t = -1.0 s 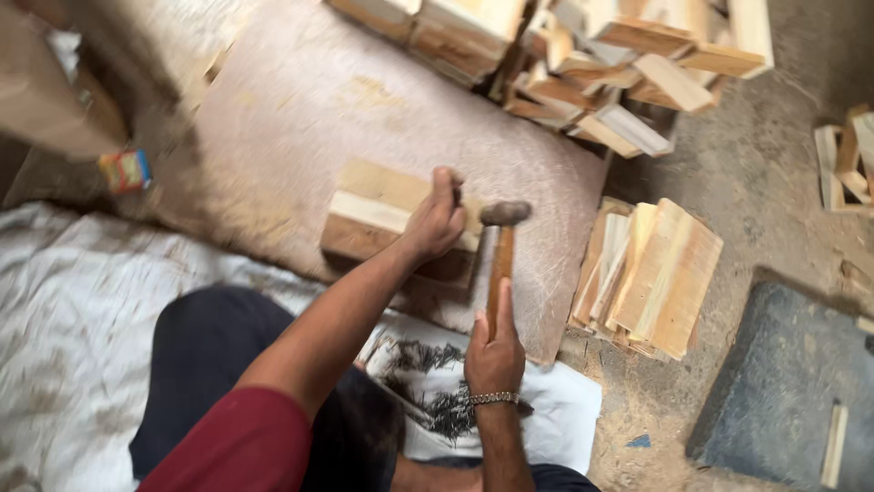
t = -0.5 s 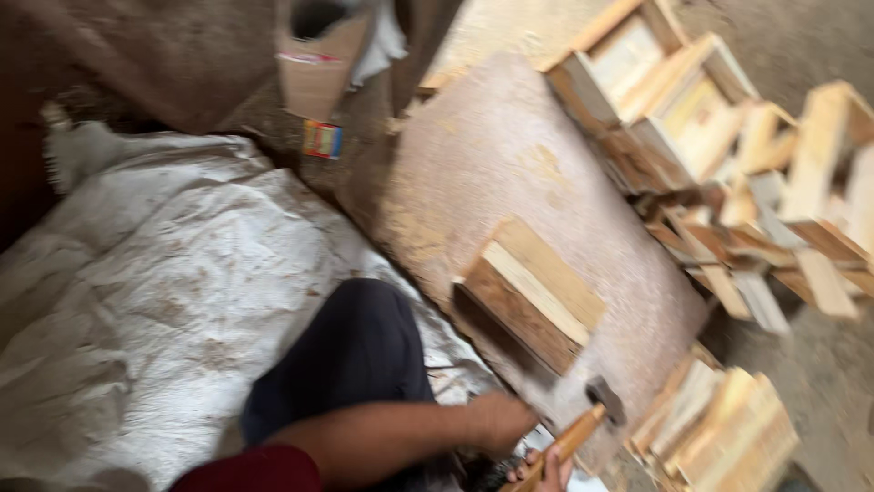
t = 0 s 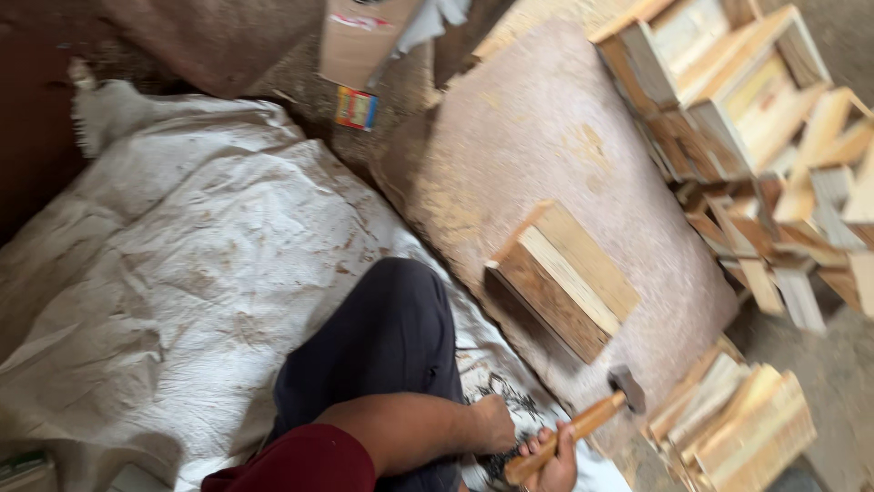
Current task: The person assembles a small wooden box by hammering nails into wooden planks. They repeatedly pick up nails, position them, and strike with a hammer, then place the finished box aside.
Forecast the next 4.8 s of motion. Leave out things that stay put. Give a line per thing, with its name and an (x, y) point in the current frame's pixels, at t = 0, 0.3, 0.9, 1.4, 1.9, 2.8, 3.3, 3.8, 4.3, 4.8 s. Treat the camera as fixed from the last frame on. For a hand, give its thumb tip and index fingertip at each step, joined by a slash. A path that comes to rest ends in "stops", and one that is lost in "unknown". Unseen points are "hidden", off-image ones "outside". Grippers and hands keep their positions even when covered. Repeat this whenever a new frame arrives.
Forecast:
ball-peen hammer with wooden handle: (590, 418) (579, 415) (572, 403) (570, 402) (601, 421) (560, 401) (612, 401) (653, 398) (716, 427) (778, 456)
small dark metal nail: hidden hidden hidden (579, 300) (584, 300) (588, 311) (594, 313) (597, 323) hidden hidden
left hand: (491, 446)/(490, 443) (480, 439)/(477, 434) (525, 374)/(526, 368) (582, 300)/(578, 298) (581, 303)/(587, 300) (585, 306)/(593, 309) (588, 317)/(598, 310) (590, 323)/(629, 284) (590, 312)/(628, 274) (590, 303)/(615, 275)
right hand: (575, 428)/(560, 421) (558, 424)/(546, 418) (544, 412)/(532, 410) (542, 410)/(530, 407) (567, 415)/(593, 422) (524, 405)/(540, 411) (570, 438)/(604, 427) (599, 440)/(640, 426) (628, 465)/(671, 466) (672, 485)/outside

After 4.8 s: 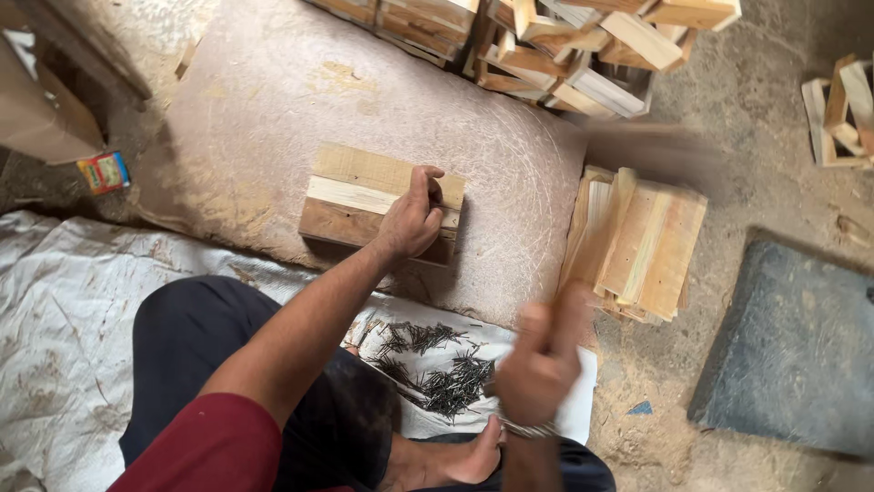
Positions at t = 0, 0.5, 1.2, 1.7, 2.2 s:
ball-peen hammer with wooden handle: (601, 232) (502, 269) (482, 309) stops
left hand: (434, 208)/(436, 172) (437, 202)/(434, 174) (412, 384)/(408, 369) (401, 372)/(412, 358) (422, 286)/(428, 278)
right hand: (539, 317)/(577, 295) (470, 330)/(506, 299) (459, 339)/(484, 320) stops

